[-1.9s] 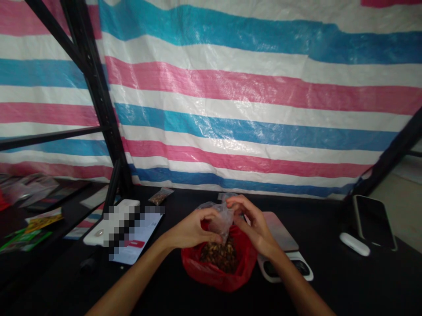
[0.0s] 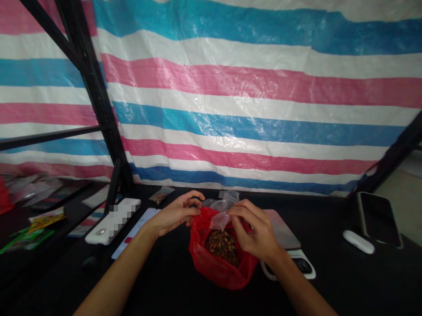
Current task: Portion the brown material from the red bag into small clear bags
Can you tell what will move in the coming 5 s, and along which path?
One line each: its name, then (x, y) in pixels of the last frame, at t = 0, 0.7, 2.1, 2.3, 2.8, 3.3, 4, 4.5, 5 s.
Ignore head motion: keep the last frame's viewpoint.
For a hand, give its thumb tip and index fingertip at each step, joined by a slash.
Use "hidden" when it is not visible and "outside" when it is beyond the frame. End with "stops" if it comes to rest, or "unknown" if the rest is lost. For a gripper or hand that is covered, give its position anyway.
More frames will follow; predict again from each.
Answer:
small clear zip bag: (220, 220) (220, 223) (215, 229) (218, 228) (217, 226) (224, 231) (219, 229) (225, 233) (225, 228)
left hand: (205, 213)/(205, 199) (207, 215)/(208, 203) (206, 214)/(207, 202) (205, 212)/(205, 201) (206, 214)/(207, 202) (205, 212)/(206, 201) (205, 212)/(205, 200) (205, 217)/(208, 203) (199, 240)/(208, 236)
right hand: (235, 216)/(227, 217) (234, 220)/(227, 222) (230, 225)/(222, 230) (231, 226)/(226, 233) (231, 223)/(224, 228) (235, 225)/(232, 233) (231, 226)/(227, 236) (234, 224)/(232, 234) (236, 222)/(231, 232)

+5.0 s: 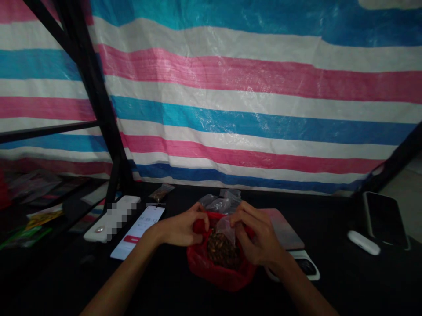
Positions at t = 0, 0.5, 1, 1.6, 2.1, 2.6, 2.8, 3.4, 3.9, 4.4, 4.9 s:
small clear zip bag: (226, 228) (225, 229) (229, 218) (236, 193) (231, 204) (230, 204) (230, 204) hidden hidden hidden hidden
small clear zip bag: (161, 192) (161, 192) (161, 192) (161, 192) (164, 189) (175, 194) (182, 200) (199, 194) (217, 206) (217, 210) (217, 213)
left hand: (198, 239)/(208, 235) (195, 244)/(206, 240) (211, 212)/(213, 216) (214, 208)/(211, 220) (176, 198)/(174, 190) (174, 197)/(174, 191) (180, 203)/(182, 192) (197, 195)/(203, 196) (216, 209)/(217, 209) (217, 210)/(217, 220) (216, 216)/(216, 225)
right hand: (238, 222)/(232, 232) (235, 223)/(230, 233) (244, 214)/(239, 223) (252, 196)/(248, 193) (240, 210)/(231, 207) (241, 205)/(233, 206) (241, 205)/(233, 205) (231, 206)/(226, 204) (223, 214)/(220, 216) (221, 216)/(219, 219) (221, 217)/(219, 221)

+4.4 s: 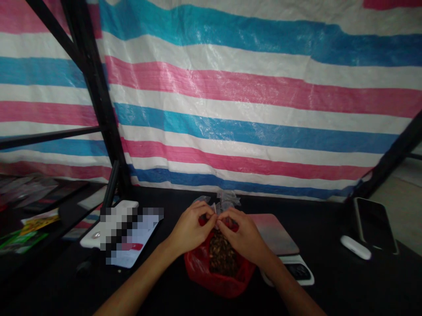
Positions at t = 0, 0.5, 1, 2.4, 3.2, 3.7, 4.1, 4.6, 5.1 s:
small clear zip bag: (216, 215) (216, 218) (216, 219) (215, 218) (221, 216) (224, 216) (223, 225) (223, 233) (223, 230)
left hand: (216, 215)/(216, 225) (215, 221)/(215, 230) (218, 222)/(215, 231) (211, 225)/(210, 229) (212, 217)/(210, 225) (222, 225)/(222, 220) (227, 243)/(231, 215) (225, 245)/(228, 233) (224, 244)/(227, 230)
right hand: (220, 221)/(218, 224) (220, 222)/(218, 226) (218, 227)/(215, 230) (217, 228)/(214, 231) (233, 207)/(230, 208) (234, 209)/(230, 210) (231, 219)/(227, 219) stops

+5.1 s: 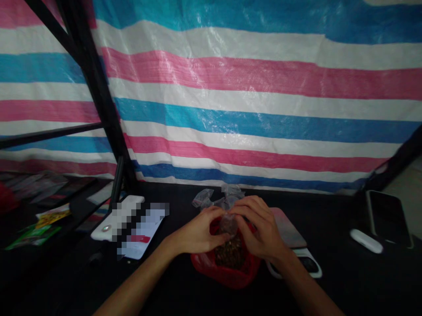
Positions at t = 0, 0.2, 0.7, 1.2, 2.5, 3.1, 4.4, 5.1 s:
red plastic bag of brown material: (226, 255) (226, 255) (226, 255) (226, 255) (226, 251) (224, 250) (222, 242) (216, 241)
small clear zip bag: (228, 224) (230, 220) (229, 219) (227, 216) (185, 200) stops
left hand: (229, 237)/(232, 223) (231, 238)/(233, 226) (231, 233)/(232, 225) (228, 225)/(233, 215) (214, 223)/(212, 223) (198, 231)/(211, 223) (194, 220)/(193, 226) (192, 237)/(196, 240)
right hand: (238, 214)/(230, 215) (240, 212)/(233, 215) (240, 212)/(233, 213) (243, 210)/(234, 208) (242, 212)/(234, 213) (233, 236)/(218, 237) (249, 219)/(255, 230) (240, 226)/(238, 234)

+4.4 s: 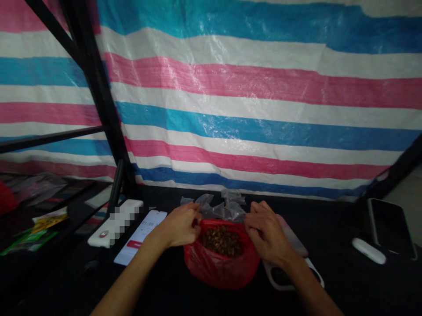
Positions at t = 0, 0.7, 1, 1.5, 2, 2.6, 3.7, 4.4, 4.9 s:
red plastic bag of brown material: (222, 253) (217, 250) (214, 252) (212, 251) (212, 260) (220, 255) (217, 261) stops
small clear zip bag: (234, 212) (234, 212) (234, 212) (234, 212) (234, 212) (234, 212) (214, 209) (215, 228) (200, 237)
left hand: (193, 228)/(193, 234) (191, 246)/(195, 250) (185, 270)/(196, 236) (180, 286)/(200, 233) (177, 294)/(201, 247) (196, 246)/(211, 230) (208, 190)/(214, 201) (219, 230)/(220, 218) unknown
right hand: (250, 228)/(256, 240) (241, 236)/(238, 244) (242, 235)/(232, 234) (250, 248)/(227, 237) (247, 268)/(223, 239) (245, 215)/(239, 206) (236, 219)/(226, 217) (230, 220)/(224, 225) (257, 232)/(246, 220)

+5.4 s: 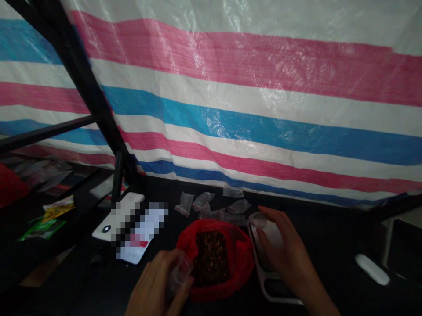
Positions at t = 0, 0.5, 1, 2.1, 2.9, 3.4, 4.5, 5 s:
small clear zip bag: (184, 253) (175, 255) (176, 250) (197, 243) (194, 243) (196, 245) (178, 234) (176, 236)
small clear plastic scoop cup: (258, 220) hidden hidden (211, 239) (200, 240) (202, 244) hidden (208, 239)
right hand: (258, 229)/(254, 211) (229, 257)/(208, 244) (210, 254)/(191, 239) (209, 246)/(205, 231) (206, 247)/(198, 236) (205, 248)/(201, 240) (220, 246)/(207, 233) (214, 247)/(203, 233)

